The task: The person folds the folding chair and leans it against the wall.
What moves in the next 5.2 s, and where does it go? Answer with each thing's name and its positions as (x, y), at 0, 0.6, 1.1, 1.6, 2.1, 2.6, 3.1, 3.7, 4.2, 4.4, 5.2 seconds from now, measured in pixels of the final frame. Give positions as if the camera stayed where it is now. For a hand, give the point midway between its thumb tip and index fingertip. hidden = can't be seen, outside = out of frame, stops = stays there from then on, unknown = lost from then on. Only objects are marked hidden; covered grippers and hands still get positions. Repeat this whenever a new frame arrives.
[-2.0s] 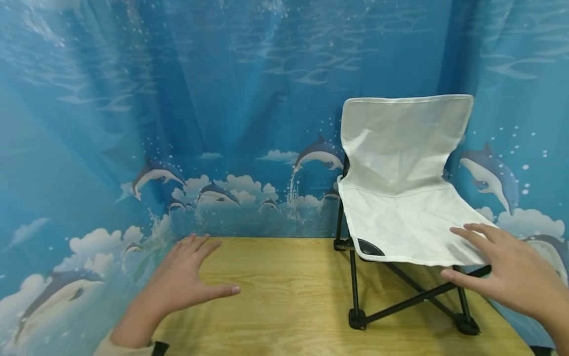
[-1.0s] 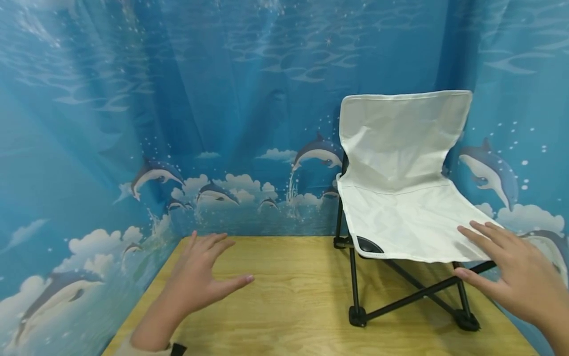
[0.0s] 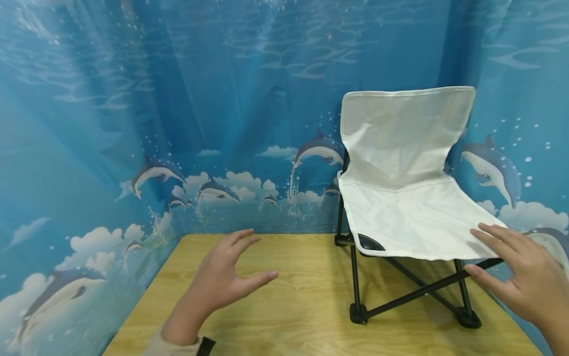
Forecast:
left hand: (268, 254) (285, 256) (301, 256) (317, 257) (330, 258) (349, 261) (366, 262) (380, 262) (391, 261) (395, 261) (403, 252)

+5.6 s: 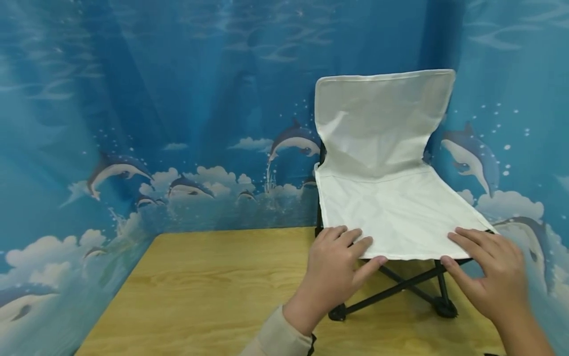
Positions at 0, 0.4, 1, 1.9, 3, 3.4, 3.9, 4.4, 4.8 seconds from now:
white fabric folding chair: (381, 192) (381, 192) (380, 193) (376, 194) (369, 195) (366, 195) (362, 196) (357, 197) (355, 198)
left hand: (378, 253) (377, 253) (374, 255) (369, 257) (360, 258) (356, 259) (351, 259) (345, 260) (341, 261)
right hand: (446, 248) (445, 248) (443, 249) (439, 251) (430, 253) (426, 254) (421, 255) (416, 256) (411, 257)

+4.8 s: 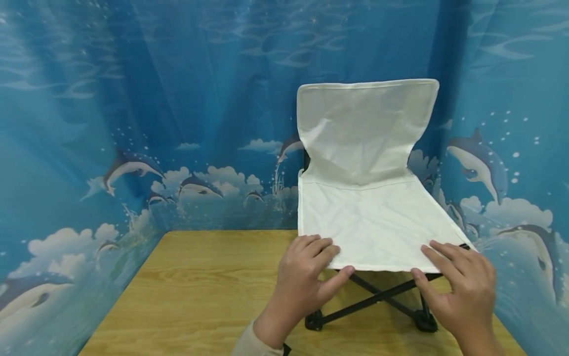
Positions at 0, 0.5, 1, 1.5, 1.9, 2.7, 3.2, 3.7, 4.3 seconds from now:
white fabric folding chair: (363, 200) (358, 200) (354, 201) (350, 201) (346, 202) (338, 203) (333, 204) (329, 204) (325, 205)
left hand: (348, 261) (343, 263) (337, 263) (332, 264) (329, 265) (320, 267) (314, 268) (309, 268) (304, 268)
right hand: (418, 259) (413, 260) (408, 261) (403, 262) (399, 262) (391, 264) (386, 265) (380, 266) (375, 267)

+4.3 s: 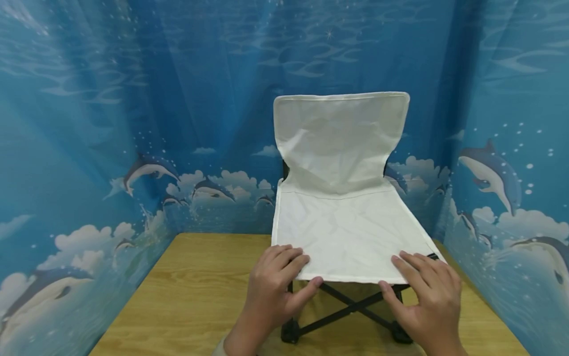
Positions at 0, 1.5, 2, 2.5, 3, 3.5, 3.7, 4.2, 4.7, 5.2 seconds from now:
white fabric folding chair: (337, 209) (329, 209) (326, 209) (323, 209) (320, 209) (317, 209) (315, 209) (312, 209) stops
left hand: (316, 270) (307, 271) (303, 270) (299, 270) (294, 270) (290, 270) (289, 270) (286, 270) stops
right hand: (387, 272) (377, 272) (374, 271) (370, 271) (365, 271) (362, 271) (361, 271) (356, 271) stops

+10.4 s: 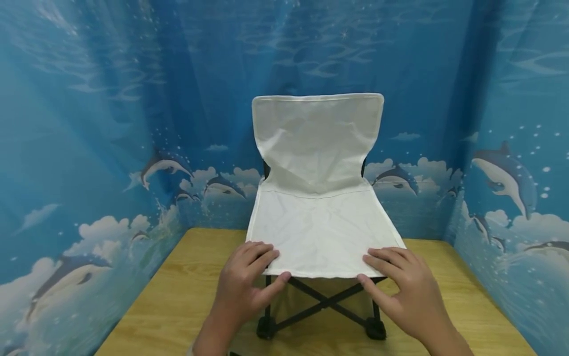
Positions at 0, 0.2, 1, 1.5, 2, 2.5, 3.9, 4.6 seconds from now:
left hand: (285, 264) (285, 264) (288, 261) (291, 261) (293, 261) stops
right hand: (360, 270) (361, 269) (359, 263) (357, 262) (356, 260) (355, 259) (350, 264) (348, 262)

